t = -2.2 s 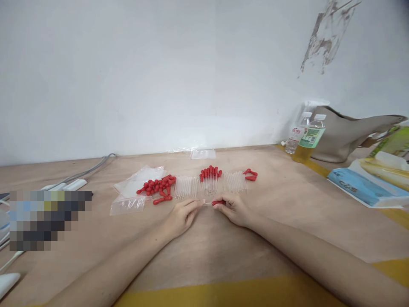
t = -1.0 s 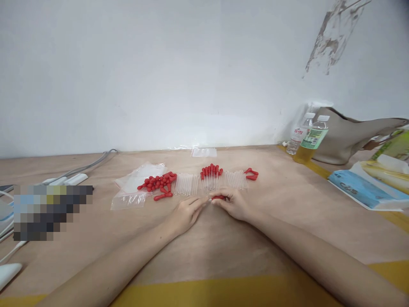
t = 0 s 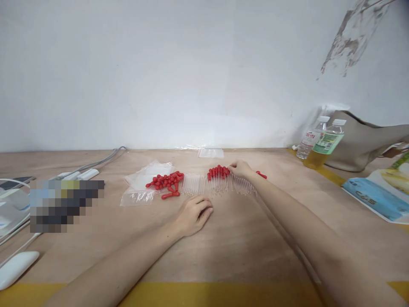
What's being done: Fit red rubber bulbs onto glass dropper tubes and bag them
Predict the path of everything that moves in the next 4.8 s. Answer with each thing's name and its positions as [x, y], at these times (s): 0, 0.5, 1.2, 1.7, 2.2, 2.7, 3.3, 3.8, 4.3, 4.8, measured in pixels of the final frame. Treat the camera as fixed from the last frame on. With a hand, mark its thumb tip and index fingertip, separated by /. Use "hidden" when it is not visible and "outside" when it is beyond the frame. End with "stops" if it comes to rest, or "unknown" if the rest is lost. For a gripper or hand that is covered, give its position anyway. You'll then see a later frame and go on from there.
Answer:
red rubber bulb: hidden [258, 178] [259, 176] [248, 176] [223, 200] [223, 202] [225, 206] [225, 207] [223, 206] [231, 189]
glass dropper tube: hidden hidden hidden [206, 193] [206, 199] [209, 202] [210, 206] [210, 206] [209, 207] [218, 197]
left hand: [211, 209]/[215, 208] [228, 190]/[227, 187] [233, 177]/[230, 175] [196, 196]/[202, 192] [199, 203]/[204, 200] [198, 206]/[209, 201] [199, 209]/[211, 203] [201, 212]/[211, 205] [203, 211]/[212, 205] [207, 212]/[213, 197]
right hand: [229, 168]/[230, 173] [256, 176]/[257, 177] [260, 179]/[261, 180] [247, 180]/[243, 175] [222, 203]/[217, 200] [222, 203]/[217, 202] [222, 209]/[218, 208] [222, 209]/[218, 208] [219, 211]/[216, 209] [226, 192]/[224, 184]

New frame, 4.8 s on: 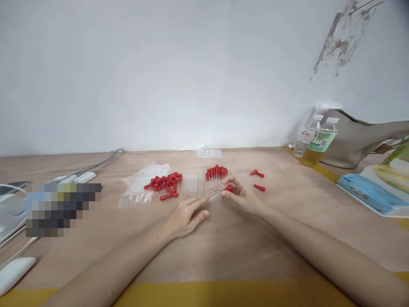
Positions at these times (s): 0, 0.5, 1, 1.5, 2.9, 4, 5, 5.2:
red rubber bulb: [229, 188] [231, 171] [229, 175] [229, 175] [229, 175] [229, 175] hidden hidden
glass dropper tube: [216, 196] [230, 184] [228, 187] hidden hidden hidden hidden hidden
red rubber bulb: [259, 188] [259, 188] [259, 188] [259, 186] [221, 197] [222, 206] [235, 170] [239, 160]
glass dropper tube: hidden hidden hidden hidden [206, 197] [207, 205] [221, 185] [232, 177]
left hand: [206, 212]/[211, 197] [201, 209]/[205, 206] [209, 204]/[210, 204] [238, 183]/[228, 178] [198, 202]/[207, 197] [201, 209]/[214, 204] [207, 212]/[213, 196] [206, 211]/[213, 205]
right hand: [224, 191]/[222, 183] [227, 172]/[231, 174] [247, 174]/[248, 176] [258, 187]/[260, 189] [220, 199]/[214, 196] [218, 209]/[213, 207] [228, 171]/[230, 172] [232, 164]/[235, 164]

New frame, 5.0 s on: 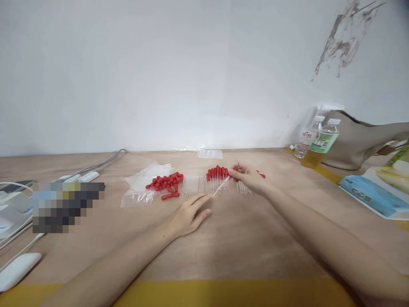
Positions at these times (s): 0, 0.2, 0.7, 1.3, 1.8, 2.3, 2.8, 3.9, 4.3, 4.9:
red rubber bulb: [235, 170] [239, 161] [229, 173] stops
glass dropper tube: [222, 185] [232, 178] [229, 185] hidden hidden hidden hidden hidden hidden hidden
red rubber bulb: [255, 173] [255, 173] [255, 173] [255, 173] [256, 172] [257, 167] [224, 190] [222, 203] [222, 205] [224, 206]
glass dropper tube: hidden hidden hidden hidden hidden [219, 178] [204, 191] [208, 204] [208, 205] [210, 207]
left hand: [208, 212]/[214, 196] [207, 211]/[214, 205] [206, 212]/[212, 210] [235, 184]/[231, 179] [239, 183]/[229, 175] [213, 183]/[213, 185] [194, 195]/[201, 185] [205, 205]/[211, 204] [206, 207]/[211, 206] [208, 210]/[210, 209]
right hand: [228, 171]/[230, 172] [233, 165]/[236, 164] [227, 168]/[229, 166] [261, 171]/[261, 172] [255, 174]/[254, 170] [256, 169]/[257, 168] [226, 194]/[222, 186] [221, 207]/[215, 204] [220, 208]/[214, 206] [220, 210]/[218, 209]

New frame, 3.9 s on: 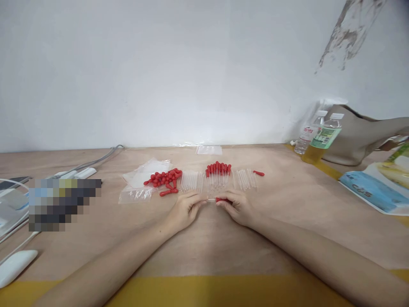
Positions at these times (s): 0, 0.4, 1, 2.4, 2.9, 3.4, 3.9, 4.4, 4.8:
red rubber bulb: [221, 200] [221, 202] [223, 203] [244, 158] [235, 167] [234, 173] stops
glass dropper tube: [207, 200] [207, 202] [209, 204] [240, 175] [234, 181] [233, 185] hidden hidden hidden
left hand: [204, 202]/[210, 200] [205, 203]/[210, 203] [207, 207]/[209, 205] [208, 205]/[212, 198] [207, 205]/[209, 206] [209, 203]/[210, 201] [244, 179]/[241, 178] [240, 177]/[237, 174] [240, 174]/[235, 174]
right hand: [220, 203]/[214, 201] [219, 205]/[214, 202] [219, 207]/[217, 205] [238, 159]/[238, 161] [229, 169]/[234, 174] [258, 167]/[258, 169] [256, 172]/[257, 175] stops

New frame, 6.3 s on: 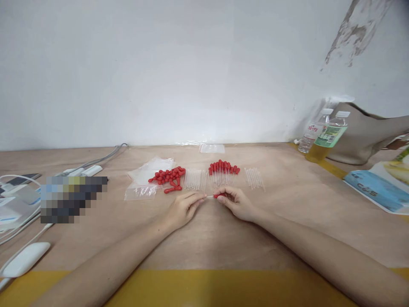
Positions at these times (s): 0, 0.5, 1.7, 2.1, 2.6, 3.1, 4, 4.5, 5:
red rubber bulb: [220, 196] [221, 200] [220, 203] [219, 202] [221, 199] [237, 174] [240, 168] stops
glass dropper tube: [206, 197] [206, 201] [207, 204] [206, 204] [207, 202] [218, 186] [242, 180] stops
left hand: [200, 201]/[208, 197] [201, 205]/[211, 198] [207, 206]/[211, 204] [208, 204]/[211, 203] [206, 204]/[210, 201] [207, 206]/[208, 189] [201, 205]/[206, 202] stops
right hand: [219, 197]/[215, 197] [219, 202]/[214, 202] [217, 207]/[214, 205] [215, 207]/[213, 204] [218, 203]/[214, 201] [230, 178]/[229, 170] [236, 167]/[239, 166] [251, 164]/[253, 165] [266, 176]/[265, 174]

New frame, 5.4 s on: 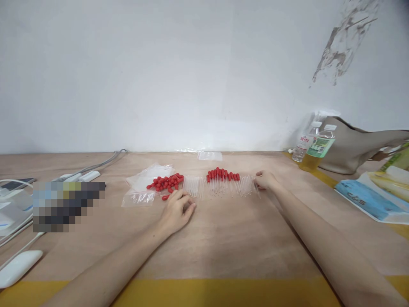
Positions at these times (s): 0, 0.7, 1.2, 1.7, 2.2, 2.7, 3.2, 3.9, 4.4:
red rubber bulb: [175, 195] [175, 194] [174, 188] [176, 184] [192, 195] [214, 195] [263, 180] [265, 181] [274, 183]
red rubber bulb: [166, 198] [166, 198] [166, 198] [166, 198] [166, 198] [166, 198] [166, 198] [165, 194] [205, 196]
left hand: [192, 203]/[192, 204] [178, 195]/[177, 195] [175, 191]/[175, 191] [175, 188]/[176, 179] [193, 200]/[194, 191] [216, 200]/[210, 191] [167, 200]/[167, 197] [168, 194]/[167, 195] [209, 201]/[210, 198]
right hand: [253, 182]/[256, 176] [253, 182]/[253, 181] [254, 181]/[256, 180] [255, 179]/[256, 179] [255, 177]/[257, 181] [213, 198]/[213, 196] [261, 177]/[263, 177] [265, 170]/[260, 173] [231, 195]/[224, 191]

